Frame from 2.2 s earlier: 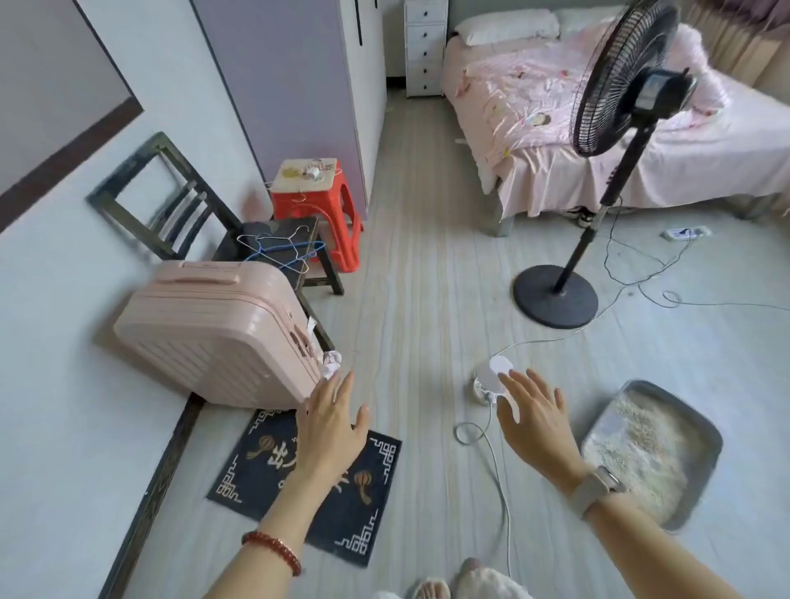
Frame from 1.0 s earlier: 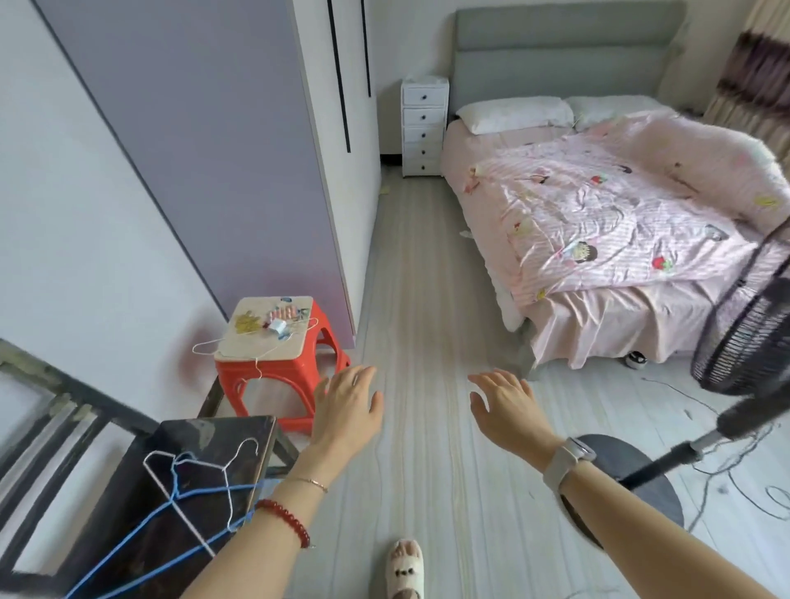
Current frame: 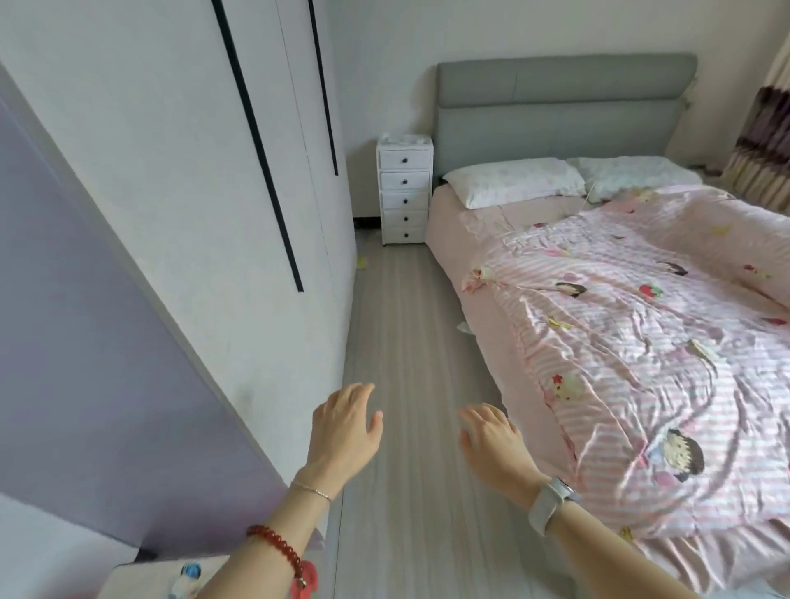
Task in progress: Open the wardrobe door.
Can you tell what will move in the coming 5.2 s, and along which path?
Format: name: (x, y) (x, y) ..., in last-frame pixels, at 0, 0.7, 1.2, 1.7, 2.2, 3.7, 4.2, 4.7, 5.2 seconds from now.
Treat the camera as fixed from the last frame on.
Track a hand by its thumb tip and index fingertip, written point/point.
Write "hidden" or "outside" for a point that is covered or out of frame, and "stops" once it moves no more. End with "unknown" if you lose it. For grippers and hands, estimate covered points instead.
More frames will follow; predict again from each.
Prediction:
wardrobe door with long black handle: (197, 247) (197, 247) (197, 247) (197, 247) (41, 181) (357, 227) (379, 222) (359, 112) (359, 112)
plain wardrobe door without handle: (291, 179) (291, 179) (291, 179) (291, 179) (291, 179) (291, 179) (291, 179) (291, 179) (232, 63)
left hand: (377, 406)/(370, 379) (393, 233)/(391, 224) (363, 192)/(357, 186) (296, 157)/(286, 154) (254, 109)/(241, 106) (480, 169)/(481, 155) (501, 197)/(514, 175) (294, 149)/(265, 146) (257, 113)/(227, 92)
right hand: (466, 427)/(459, 416) (432, 245)/(429, 244) (390, 183)/(381, 182) (311, 153)/(296, 149) (263, 128)/(245, 98) (458, 214)/(455, 190) (423, 241)/(418, 255) (305, 143)/(277, 147) (297, 156)/(269, 129)

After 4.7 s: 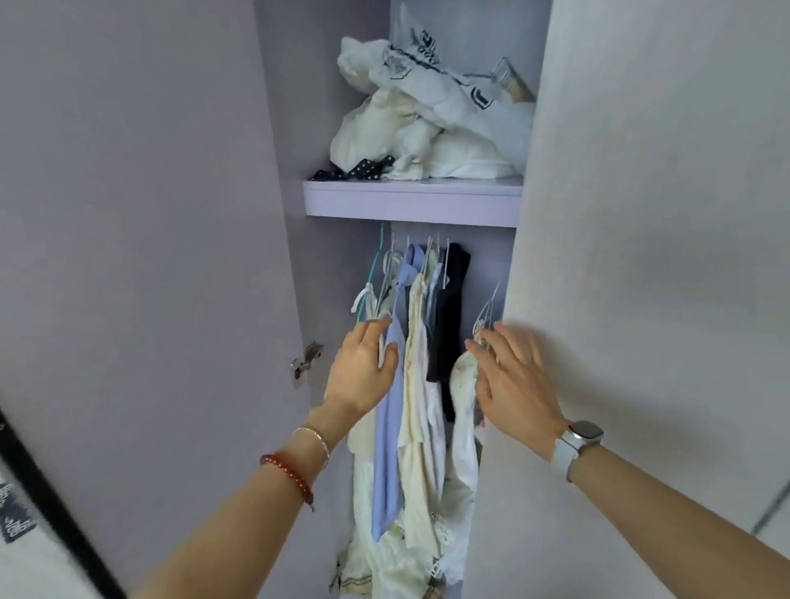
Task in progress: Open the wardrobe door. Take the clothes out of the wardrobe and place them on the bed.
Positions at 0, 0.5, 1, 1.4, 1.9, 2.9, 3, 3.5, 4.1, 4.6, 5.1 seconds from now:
plain wardrobe door without handle: (654, 284) (700, 262) (670, 387) outside outside outside stops
light blue jeans on teal hanger: hidden hidden hidden (642, 452) (642, 452) (642, 452) (642, 452) (638, 447) (611, 410) (628, 393) (628, 520)
pink printed T-shirt on white hanger: hidden hidden hidden (659, 388) (659, 388) (659, 388) (659, 388) (659, 388) (588, 376) (590, 413) (568, 487)
dark frayed denim jacket on white hanger: hidden hidden hidden (638, 360) (638, 360) (638, 360) (638, 360) (638, 360) (567, 357) (566, 363) (569, 327)
black garment on pink hanger: hidden hidden hidden (574, 442) (574, 442) (574, 442) (574, 442) (574, 442) (550, 366) (537, 379) (540, 431)
left hand: (392, 340)/(388, 318) (520, 313)/(511, 278) (570, 428)/(593, 369) outside unknown
right hand: (486, 370)/(474, 347) (568, 400)/(562, 344) (564, 474)/(612, 425) outside outside (685, 499)/(704, 471) (680, 452)/(695, 432) (691, 366)/(695, 371) (658, 327)/(655, 339) (698, 310)/(696, 321) (713, 467)/(717, 490)

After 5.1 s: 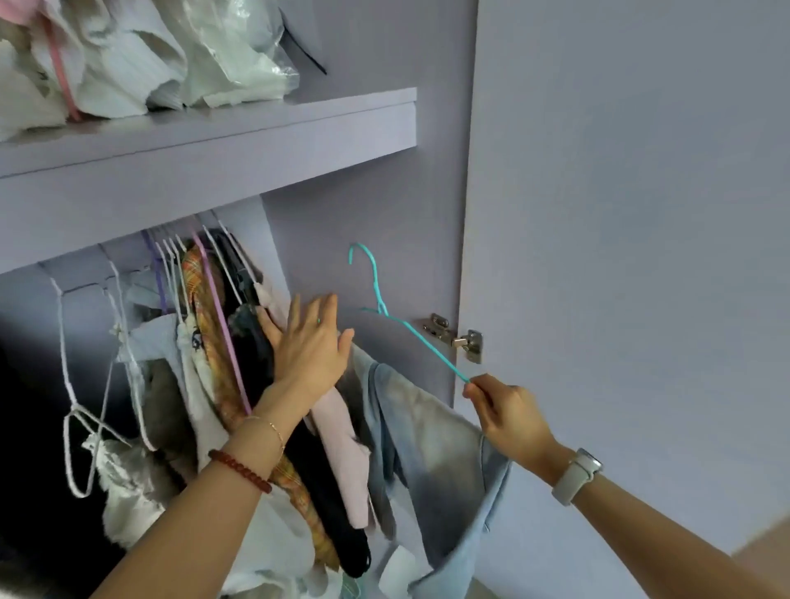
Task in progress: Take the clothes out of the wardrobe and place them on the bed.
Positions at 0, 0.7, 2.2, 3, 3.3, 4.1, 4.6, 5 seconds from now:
light blue jeans on teal hanger: (432, 469) outside hidden hidden hidden hidden hidden hidden
left hand: (346, 324)/(326, 290) outside unknown
right hand: (467, 384)/(467, 392) outside unknown

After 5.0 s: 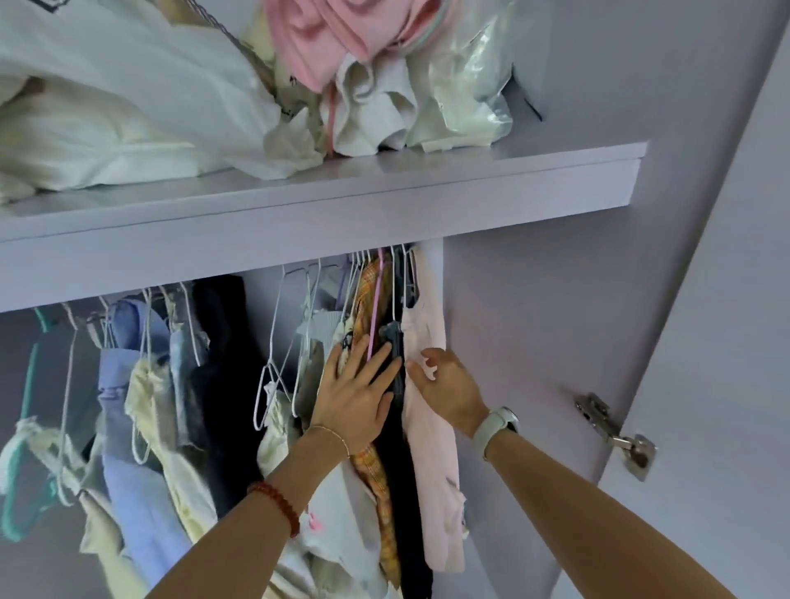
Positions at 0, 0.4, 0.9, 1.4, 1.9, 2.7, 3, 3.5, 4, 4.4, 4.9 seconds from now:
pink printed T-shirt on white hanger: (432, 445) (443, 425) (464, 428) (509, 512) outside hidden hidden hidden hidden hidden hidden
left hand: (387, 393)/(391, 365) (386, 389)/(392, 362) (389, 392)/(396, 362) (485, 397)/(471, 347) outside unknown
right hand: (409, 361)/(421, 350) (449, 341)/(453, 306) (485, 298)/(487, 293) (577, 444)/(577, 423) unknown

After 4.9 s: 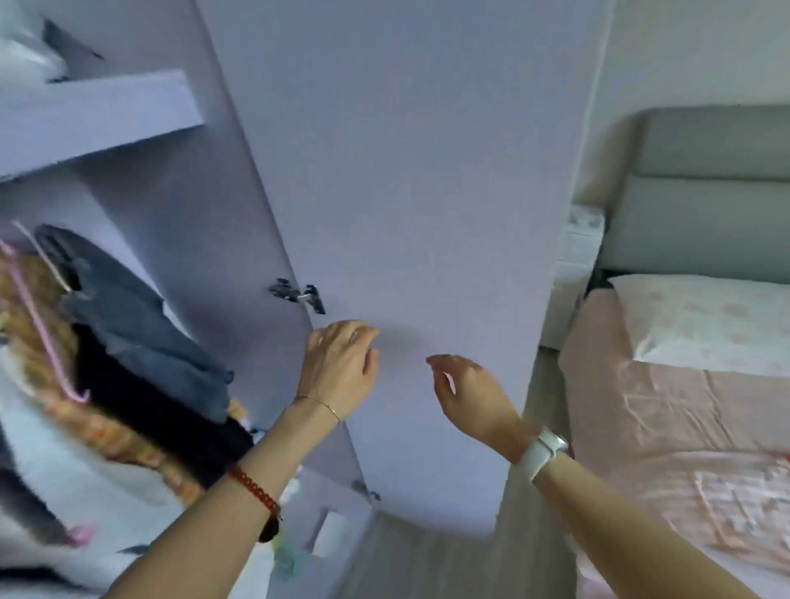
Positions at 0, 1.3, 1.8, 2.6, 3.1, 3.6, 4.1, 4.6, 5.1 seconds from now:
dark frayed denim jacket on white hanger: (142, 333) (165, 314) (248, 348) (540, 533) outside (728, 455) (755, 487) (701, 495) (705, 490)
left hand: (368, 351)/(370, 348) (70, 348)/(64, 341) (154, 311)/(150, 286) (464, 420)/(464, 435) (767, 428)/(759, 441) outside outside outside (786, 570)/(779, 564)
right hand: (436, 369)/(425, 354) (153, 242)/(170, 256) (258, 293)/(274, 306) (712, 491)/(711, 497) outside outside outside outside outside

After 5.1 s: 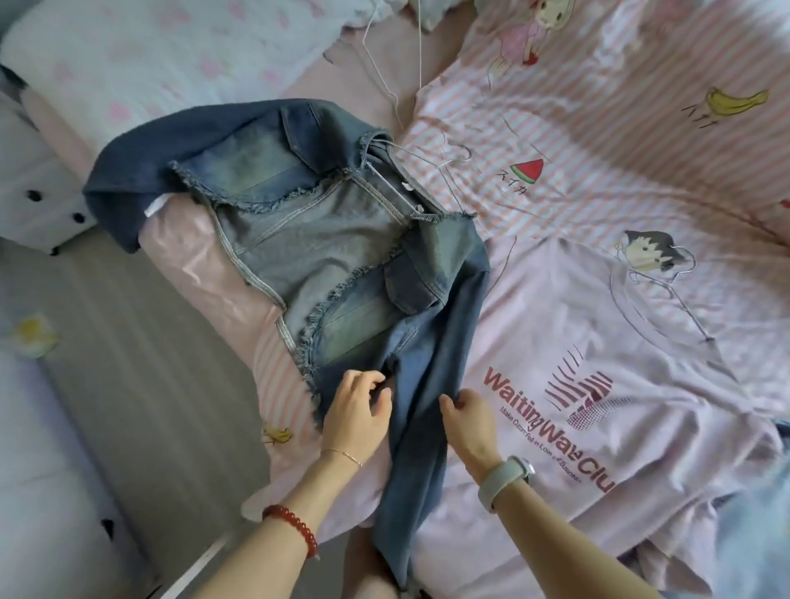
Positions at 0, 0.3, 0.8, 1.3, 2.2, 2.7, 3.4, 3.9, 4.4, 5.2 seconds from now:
dark frayed denim jacket on white hanger: (327, 266) (331, 271) (319, 243) (281, 251) stops
black garment on pink hanger: outside outside outside outside outside outside outside outside (265, 588) outside
left hand: (386, 388)/(381, 378) (392, 461)/(388, 467) (241, 337)/(221, 310) outside/(190, 587) unknown
right hand: (441, 395)/(446, 412) (428, 357)/(424, 370) (377, 322)/(382, 295) (339, 587)/(319, 499) unknown

